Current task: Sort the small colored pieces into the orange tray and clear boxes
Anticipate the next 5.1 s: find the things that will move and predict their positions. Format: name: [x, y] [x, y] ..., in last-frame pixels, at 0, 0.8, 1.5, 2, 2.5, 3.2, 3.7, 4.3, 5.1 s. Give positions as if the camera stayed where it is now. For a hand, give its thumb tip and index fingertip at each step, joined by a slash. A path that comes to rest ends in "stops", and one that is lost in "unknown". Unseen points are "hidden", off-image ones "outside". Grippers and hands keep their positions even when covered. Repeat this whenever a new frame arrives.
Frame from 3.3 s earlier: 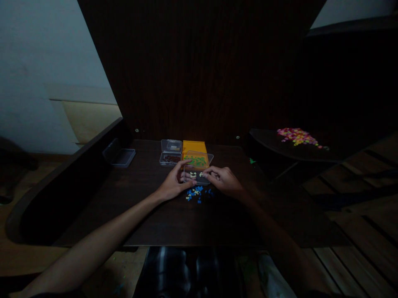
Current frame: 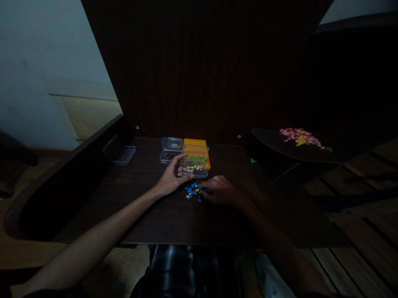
right hand: [202, 194]/[199, 190] [199, 193]/[197, 190] [197, 192]/[196, 191] [199, 191]/[197, 190] [198, 191]/[198, 188] [197, 192]/[198, 188] [197, 193]/[198, 189] [197, 195]/[197, 190] [189, 171]/[190, 166]

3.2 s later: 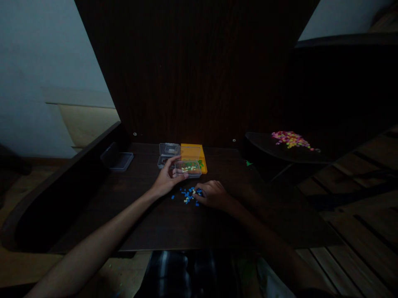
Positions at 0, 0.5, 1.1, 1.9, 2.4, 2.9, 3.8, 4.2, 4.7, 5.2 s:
clear hinged plastic box with pale yellow pieces: [187, 168] [189, 168] [188, 168] [189, 171] [189, 171] [186, 168] [188, 169] [190, 173] [195, 176] [190, 172]
left hand: [189, 175]/[182, 158] [189, 176]/[182, 158] [189, 176]/[182, 157] [193, 183]/[188, 162] [193, 183]/[188, 162] [188, 176]/[180, 158] [189, 178]/[182, 159] [192, 182]/[186, 162] [197, 188]/[192, 167] [191, 180]/[185, 162]
right hand: [195, 196]/[195, 192] [195, 197]/[196, 193] [194, 199]/[195, 194] [186, 175]/[187, 171] [187, 174]/[183, 171] [197, 193]/[195, 192] [195, 193]/[195, 192] [198, 181]/[197, 181] [198, 183]/[196, 183] [202, 193]/[201, 194]

